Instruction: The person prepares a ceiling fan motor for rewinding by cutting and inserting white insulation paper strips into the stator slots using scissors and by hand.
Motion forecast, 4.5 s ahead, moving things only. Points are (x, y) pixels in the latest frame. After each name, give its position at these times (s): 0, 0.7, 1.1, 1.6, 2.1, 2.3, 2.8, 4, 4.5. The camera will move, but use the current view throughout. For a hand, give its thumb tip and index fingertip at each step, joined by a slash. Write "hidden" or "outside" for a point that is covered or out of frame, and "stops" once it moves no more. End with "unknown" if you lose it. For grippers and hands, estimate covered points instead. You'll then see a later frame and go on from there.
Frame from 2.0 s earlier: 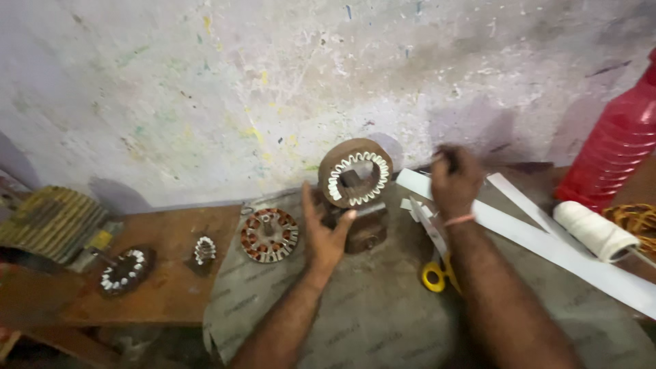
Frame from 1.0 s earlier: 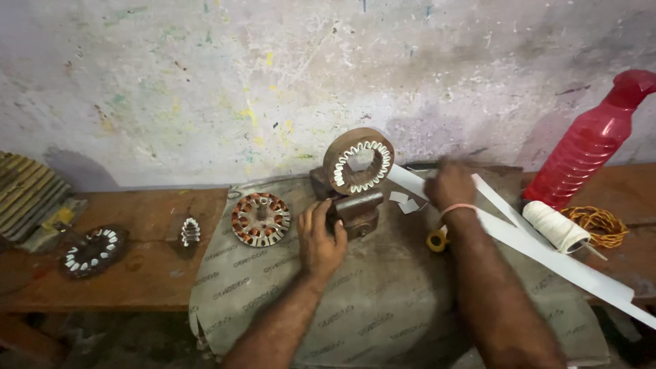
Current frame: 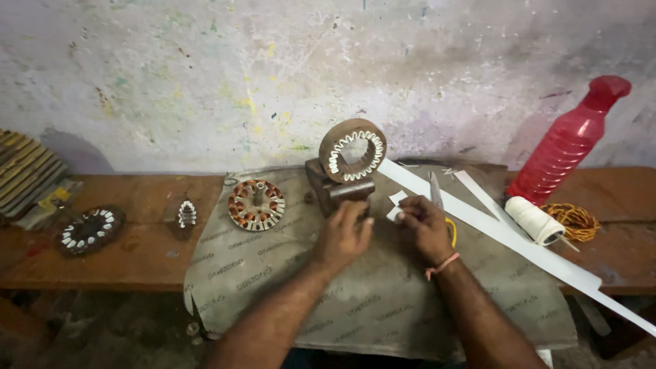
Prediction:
yellow-handled scissors: (440, 204) (450, 207) (459, 210) (459, 210) (459, 210) (459, 210) (459, 210) (453, 215) (474, 228)
small white insulation paper piece: (395, 214) (384, 231) (407, 218) (408, 222) (408, 224) (408, 224) (408, 223) stops
left hand: (365, 220)/(360, 207) (382, 226)/(382, 222) (400, 210)/(405, 202) (397, 214)/(401, 198) (397, 217)/(401, 213) (396, 216)/(402, 213) (396, 215)/(403, 212) (397, 222)/(400, 216) (409, 224)/(400, 218)
right hand: (401, 215)/(402, 204) (426, 233)/(432, 226) (415, 214)/(412, 205) (410, 213)/(405, 211) (410, 215)/(406, 213) (411, 215)/(406, 213) (413, 215)/(407, 213) (445, 187)/(446, 177) (433, 200)/(431, 192)

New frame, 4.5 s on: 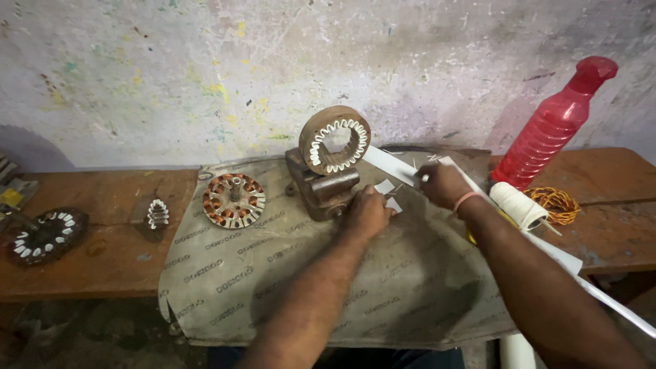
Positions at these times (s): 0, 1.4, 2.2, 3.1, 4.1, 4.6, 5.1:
yellow-handled scissors: (461, 213) (464, 223) (467, 215) (460, 215) (466, 225) stops
left hand: (395, 212)/(386, 205) (400, 208)/(390, 200) (384, 203)/(381, 198) (384, 217)/(388, 190) (382, 214)/(388, 198) (384, 210)/(387, 197) (391, 200)/(395, 188)
right hand: (420, 186)/(417, 178) (407, 202)/(413, 199) (409, 207)/(402, 200) (402, 212)/(400, 204) (415, 223)/(400, 209) (415, 225)/(402, 214) (417, 228)/(418, 222)

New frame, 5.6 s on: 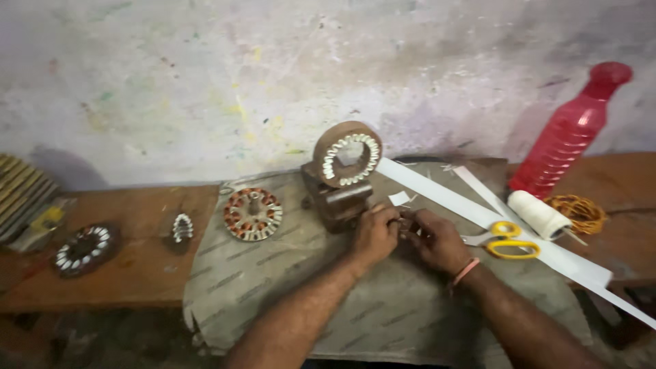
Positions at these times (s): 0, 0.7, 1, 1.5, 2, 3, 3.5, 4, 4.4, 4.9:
small white insulation paper piece: (401, 220) (341, 169) (340, 167) (340, 165) (341, 164) (342, 166) (342, 164) (391, 168) (406, 218) (408, 216)
left hand: (393, 221)/(394, 216) (341, 244)/(337, 243) (344, 247)/(338, 247) (345, 245)/(341, 244) (344, 246)/(341, 244) (345, 247)/(339, 245) (346, 246)/(339, 244) (346, 248)/(342, 243) (387, 233)/(382, 222) (398, 210)/(400, 207)
right hand: (406, 230)/(405, 211) (355, 187)/(346, 173) (354, 181)/(344, 169) (352, 180)/(346, 169) (349, 182)/(346, 170) (358, 181)/(351, 170) (357, 176)/(350, 166) (395, 175)/(398, 168) (411, 210)/(409, 207) (412, 209)/(408, 206)

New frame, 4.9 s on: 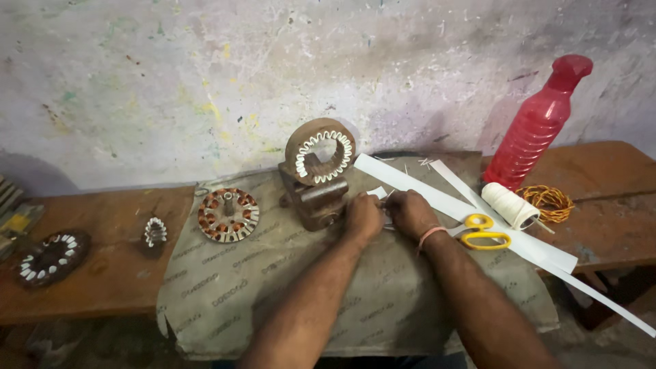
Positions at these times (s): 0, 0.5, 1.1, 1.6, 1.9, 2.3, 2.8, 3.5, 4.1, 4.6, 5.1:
yellow-handled scissors: (454, 231) (454, 231) (454, 231) (454, 231) (454, 231) (454, 231) (475, 236) (461, 230) (454, 217) (453, 222) (444, 236)
left hand: (377, 209)/(378, 206) (377, 211)/(381, 207) (375, 212)/(381, 207) (374, 213)/(381, 208) (377, 211)/(382, 208) (372, 222)/(379, 217) (377, 219)/(379, 211) (382, 223)/(384, 215) (384, 230)/(382, 215) (381, 229)/(380, 221) (383, 227)/(381, 212)
right hand: (389, 207)/(386, 204) (391, 210)/(388, 208) (394, 211)/(385, 209) (393, 213)/(384, 211) (394, 216)/(386, 212) (402, 223)/(394, 220) (414, 220)/(404, 211) (400, 214)/(409, 208) (395, 210)/(398, 208) (399, 205)/(401, 201) (395, 219)/(392, 212)

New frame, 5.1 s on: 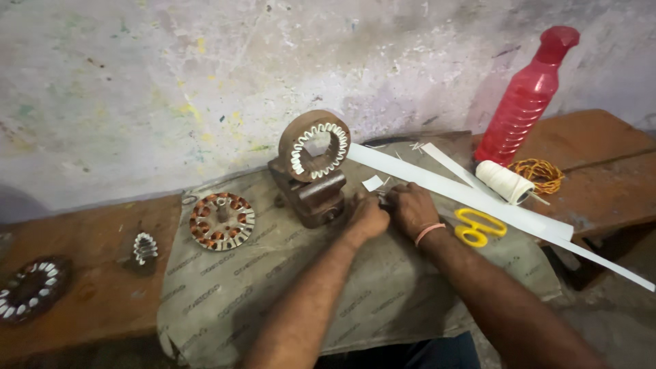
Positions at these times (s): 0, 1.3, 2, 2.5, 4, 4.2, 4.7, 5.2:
left hand: (379, 216)/(375, 201) (371, 211)/(374, 179) (380, 200)/(382, 185) (376, 207)/(380, 199) (374, 205)/(375, 205) (375, 207)/(375, 205) (374, 206)/(373, 205) (377, 211)/(376, 208)
right hand: (392, 207)/(387, 200) (393, 214)/(382, 206) (394, 230)/(387, 223) (394, 204)/(394, 188) (394, 225)/(384, 204) (392, 221)/(383, 204) (392, 209)/(392, 204) (392, 210)/(397, 212)

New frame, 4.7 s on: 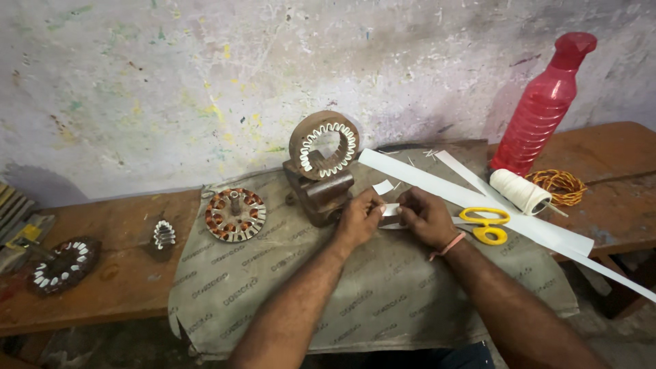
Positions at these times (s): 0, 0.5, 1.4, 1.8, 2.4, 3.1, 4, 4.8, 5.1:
small white insulation paper piece: (391, 209) (392, 214) (387, 210) (400, 197) (320, 180) (322, 179) hidden (324, 174) (324, 174)
left hand: (383, 208)/(382, 207) (385, 213)/(385, 210) (383, 212)/(383, 211) (314, 201)/(305, 193) (318, 204)/(307, 187) (318, 203)/(308, 192) (319, 205)/(308, 195) (335, 186)/(285, 147) (330, 181)/(290, 145)
right hand: (399, 212)/(400, 206) (400, 213)/(404, 215) (397, 227)/(389, 213) (394, 204)/(398, 191) (320, 177)/(324, 180) (323, 173)/(325, 175) (319, 173)/(332, 170) (369, 148)/(376, 135) (361, 157)/(366, 145)

